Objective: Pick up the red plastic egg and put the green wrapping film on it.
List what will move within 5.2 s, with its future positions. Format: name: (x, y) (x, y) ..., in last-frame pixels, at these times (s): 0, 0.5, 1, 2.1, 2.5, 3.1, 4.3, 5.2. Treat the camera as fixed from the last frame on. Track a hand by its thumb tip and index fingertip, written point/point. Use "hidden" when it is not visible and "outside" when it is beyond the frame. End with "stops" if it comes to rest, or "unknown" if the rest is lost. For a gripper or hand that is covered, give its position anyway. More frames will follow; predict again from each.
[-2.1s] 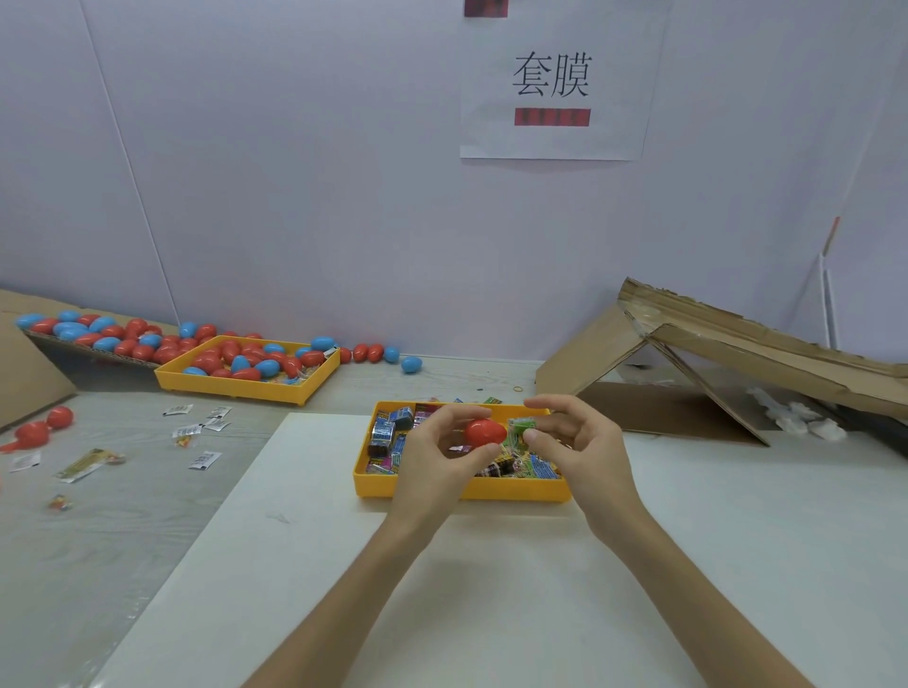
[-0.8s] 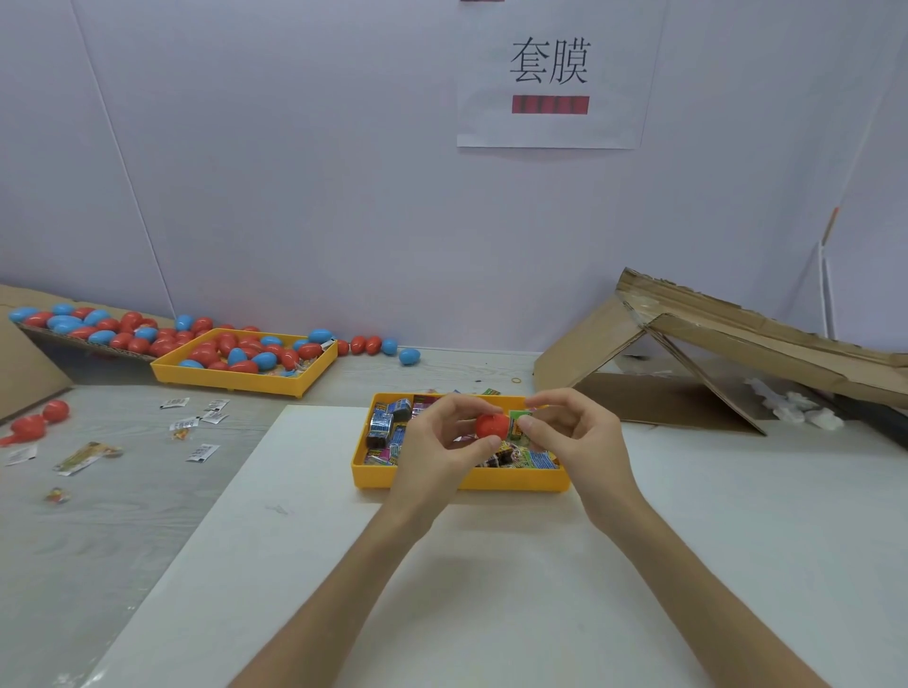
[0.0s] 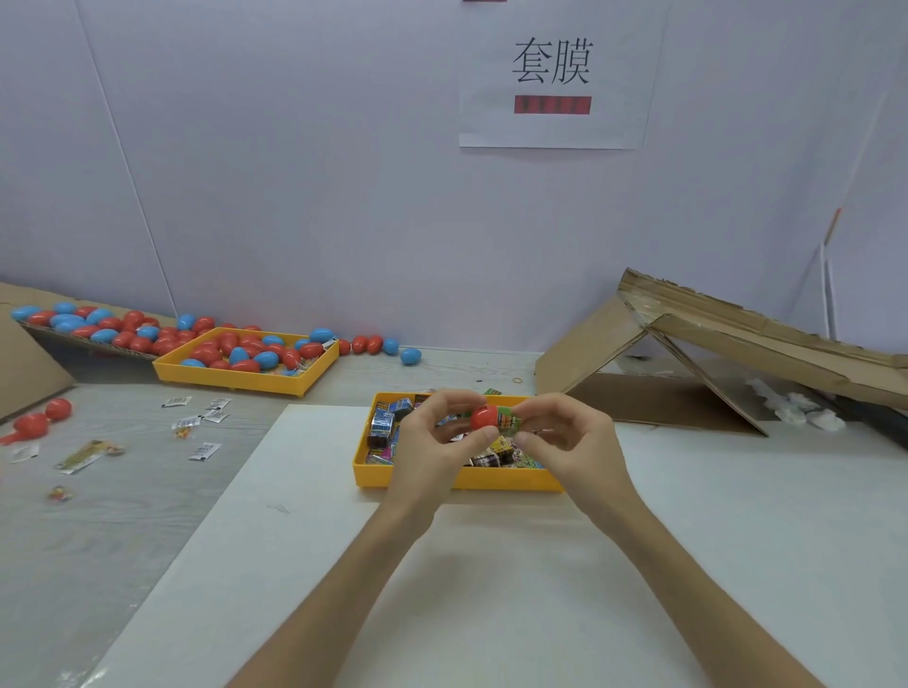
red plastic egg: (487, 420) (487, 417) (487, 420) (489, 426) (483, 426) (483, 425) (496, 433) (510, 444)
green wrapping film: (508, 420) (509, 416) (509, 420) (511, 424) (506, 425) (506, 425) (503, 434) (501, 440)
left hand: (497, 430)/(486, 401) (500, 424)/(491, 401) (501, 431)/(496, 404) (504, 438)/(502, 411) (499, 428)/(495, 420) (494, 427)/(490, 416) (494, 438)/(492, 426) (492, 443)/(495, 433)
right hand: (514, 436)/(514, 416) (515, 422)/(510, 412) (518, 418)/(510, 409) (512, 428)/(517, 409) (503, 439)/(506, 419) (495, 442)/(503, 414) (491, 451)/(497, 420) (490, 458)/(493, 430)

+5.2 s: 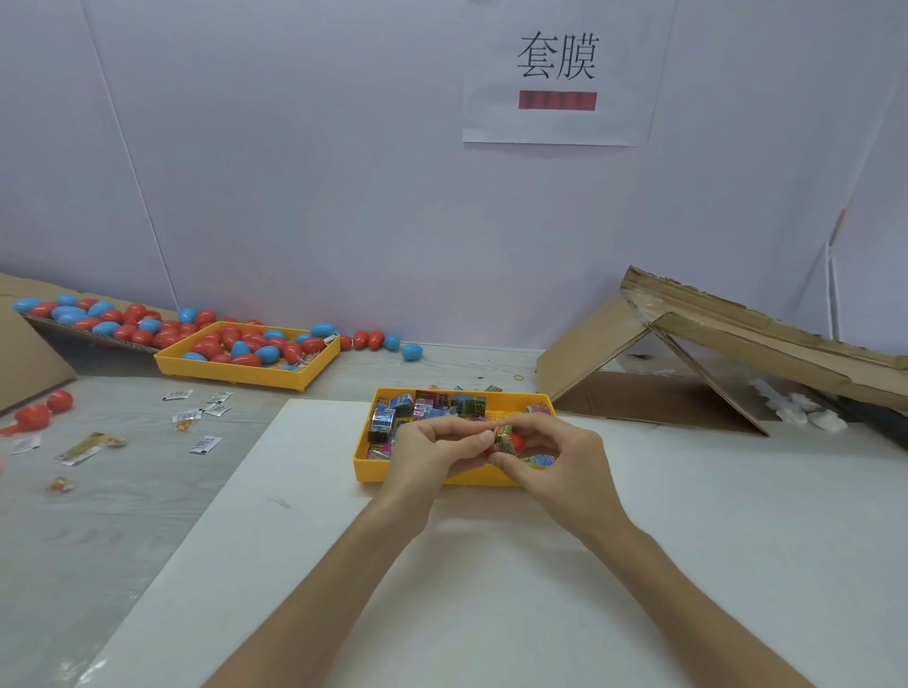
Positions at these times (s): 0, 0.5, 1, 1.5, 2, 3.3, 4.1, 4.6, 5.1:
red plastic egg: (511, 441) (514, 427) (515, 427) (506, 424) (496, 417) (501, 415) (516, 408) (700, 302) hidden
green wrapping film: (502, 437) (505, 425) (507, 424) (509, 426) (503, 418) (492, 411) (516, 402) (700, 302) hidden
left hand: (492, 439)/(496, 430) (494, 425)/(500, 408) (495, 418)/(502, 405) (498, 409)/(518, 405) (478, 399)/(523, 411) (485, 409)/(503, 388) (425, 380)/(446, 385) (407, 386)/(439, 397) (494, 449)/(499, 459)
right hand: (490, 455)/(494, 426) (492, 442)/(504, 409) (495, 442)/(507, 409) (493, 443)/(495, 408) (494, 436)/(498, 396) (499, 427)/(509, 394) (527, 402)/(512, 395) (613, 296)/(584, 298) (496, 453)/(489, 443)

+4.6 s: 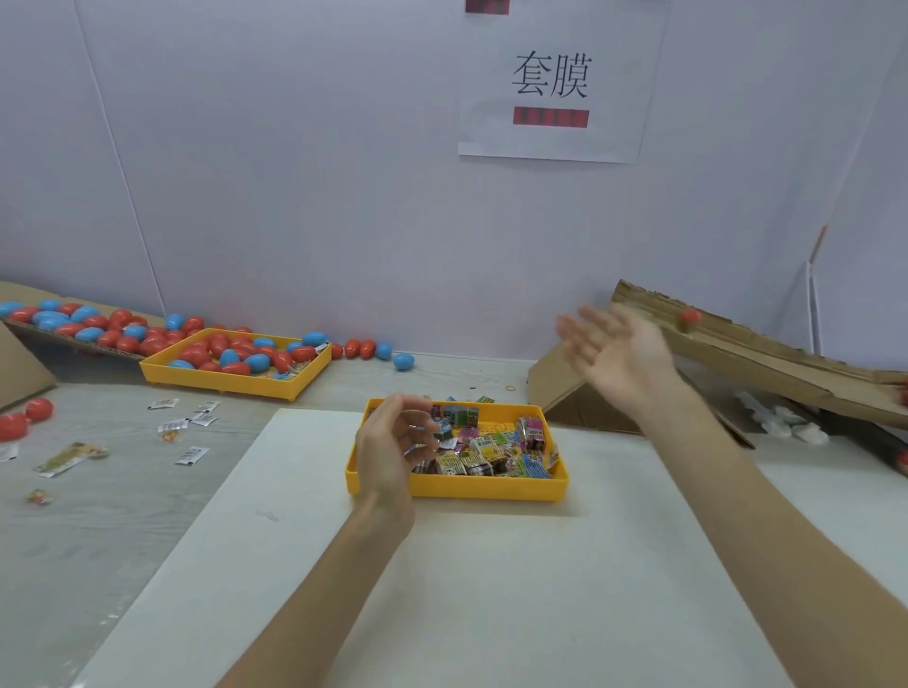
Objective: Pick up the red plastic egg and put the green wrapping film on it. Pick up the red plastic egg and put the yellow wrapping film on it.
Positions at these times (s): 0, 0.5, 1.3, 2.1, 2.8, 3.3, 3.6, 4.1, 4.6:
stack of printed wrapping films: hidden (506, 450) (498, 458) (485, 510) (481, 511) (477, 510) (475, 510) (479, 518) (484, 525)
left hand: (401, 398)/(434, 409) (488, 462)/(492, 471) (479, 475)/(480, 462) (451, 454)/(448, 436) (296, 368)/(291, 370) (303, 361)/(283, 367) (304, 339)/(300, 345) (481, 483)/(499, 475) (483, 485)/(495, 479)
right hand: (605, 310)/(577, 311) (489, 465)/(482, 455) (516, 444)/(504, 451) (496, 524)/(490, 517) (499, 524)/(494, 529) (503, 534)/(506, 538) (492, 533)/(487, 535) (493, 529)/(488, 530) (514, 542)/(509, 546)

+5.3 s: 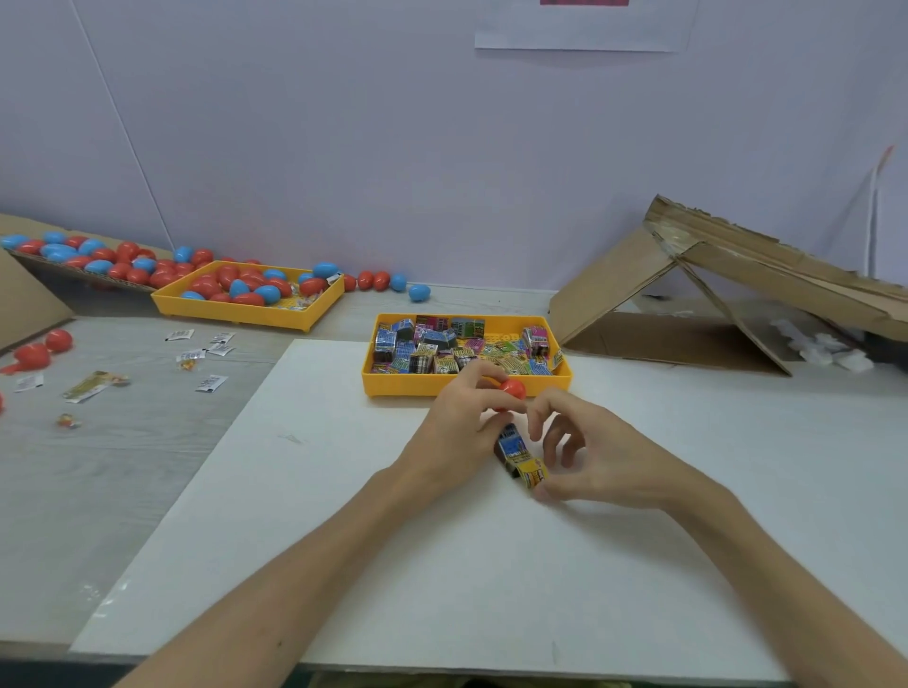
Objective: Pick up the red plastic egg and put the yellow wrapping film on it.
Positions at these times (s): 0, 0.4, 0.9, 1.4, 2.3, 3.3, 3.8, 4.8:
red plastic egg: (512, 390) (517, 396) (512, 406) (498, 373) (505, 379) (481, 383) (490, 381) (494, 389)
yellow wrapping film: (531, 471) (527, 458) (521, 459) (549, 416) (546, 403) (559, 399) (576, 387) (543, 394)
left hand: (508, 412)/(524, 405) (520, 393)/(532, 409) (522, 431)/(529, 413) (501, 387)/(512, 377) (519, 397)/(522, 363) (515, 392)/(501, 375) (493, 368)/(523, 363) (497, 379)/(517, 382)
right hand: (537, 495)/(537, 440) (531, 462)/(532, 460) (533, 462)/(529, 467) (547, 403)/(549, 417) (548, 394)/(542, 405) (561, 380)/(549, 410) (554, 403)/(562, 404) (555, 394)/(550, 387)

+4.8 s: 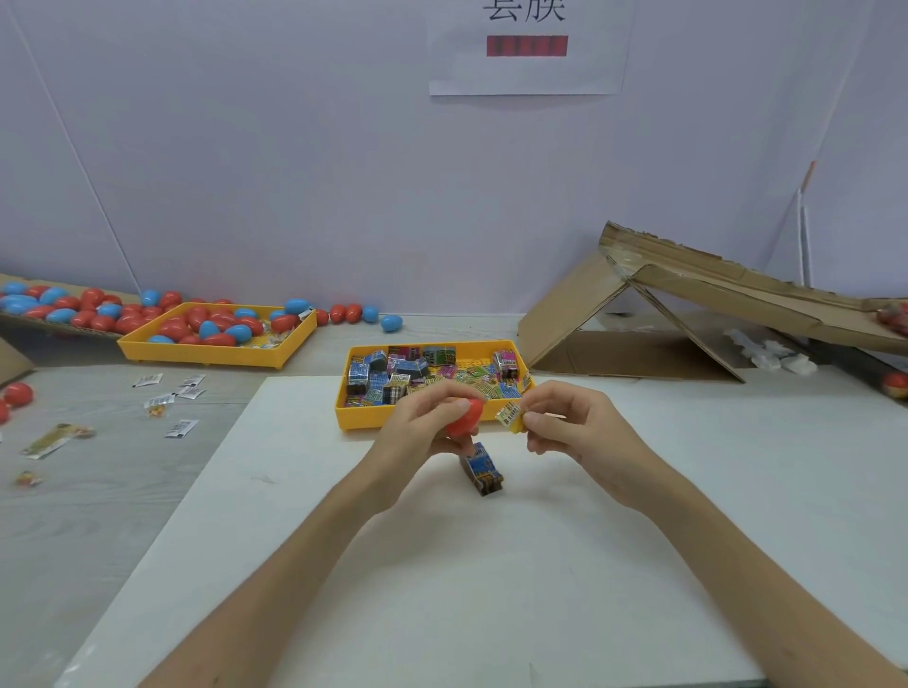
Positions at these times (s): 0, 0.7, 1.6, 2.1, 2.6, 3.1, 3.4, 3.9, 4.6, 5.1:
red plastic egg: (464, 416) (452, 438) (456, 444) (448, 432) (447, 432) (439, 425) (450, 434) (447, 428) (448, 429) (481, 419)
yellow wrapping film: (511, 417) (510, 432) (514, 435) (505, 425) (500, 422) (492, 416) (499, 423) (498, 417) (509, 406) (512, 410)
left hand: (466, 405)/(485, 407) (505, 438)/(500, 443) (509, 439)/(511, 447) (498, 432)/(495, 442) (498, 430)/(495, 437) (487, 421)/(486, 432) (499, 434)/(498, 442) (492, 409)/(497, 425) (496, 415)/(504, 419) (492, 416)/(497, 395)
right hand: (522, 416)/(516, 409) (524, 437)/(514, 409) (522, 418)/(521, 412) (520, 401)/(522, 415) (506, 424)/(515, 418) (508, 423)/(497, 408) (508, 423)/(502, 416) (508, 429)/(504, 428) (516, 406)/(513, 413) (522, 403)/(517, 410)

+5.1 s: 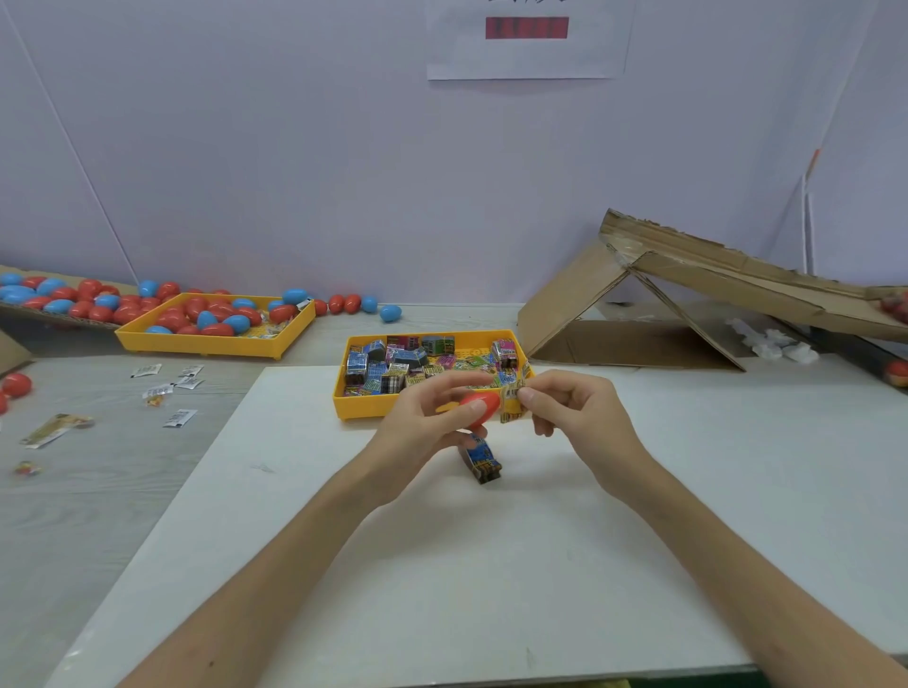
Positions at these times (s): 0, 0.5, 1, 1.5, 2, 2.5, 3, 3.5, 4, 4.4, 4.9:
red plastic egg: (480, 407) (482, 407) (478, 405) (481, 415) (481, 421) (480, 424) (477, 427) (476, 429) (479, 429) (474, 428) (470, 423)
yellow wrapping film: (511, 399) (515, 397) (512, 400) (508, 407) (503, 411) (499, 413) (498, 417) (495, 422) (500, 421) (494, 421) (490, 417)
left hand: (490, 404)/(495, 383) (497, 417)/(486, 389) (494, 425)/(479, 389) (496, 437)/(479, 390) (497, 443)/(483, 405) (496, 445)/(480, 408) (490, 446)/(479, 412) (488, 447)/(477, 413) (490, 450)/(478, 413) (484, 451)/(472, 416) (491, 439)/(470, 410)
right hand: (521, 391)/(516, 398) (522, 388)/(517, 395) (521, 388)/(515, 395) (513, 401)/(510, 404) (510, 401)/(507, 405) (508, 408)/(512, 385) (504, 415)/(503, 395) (500, 423)/(499, 399) (502, 431)/(506, 405) (504, 432)/(505, 408) (503, 423)/(506, 406)

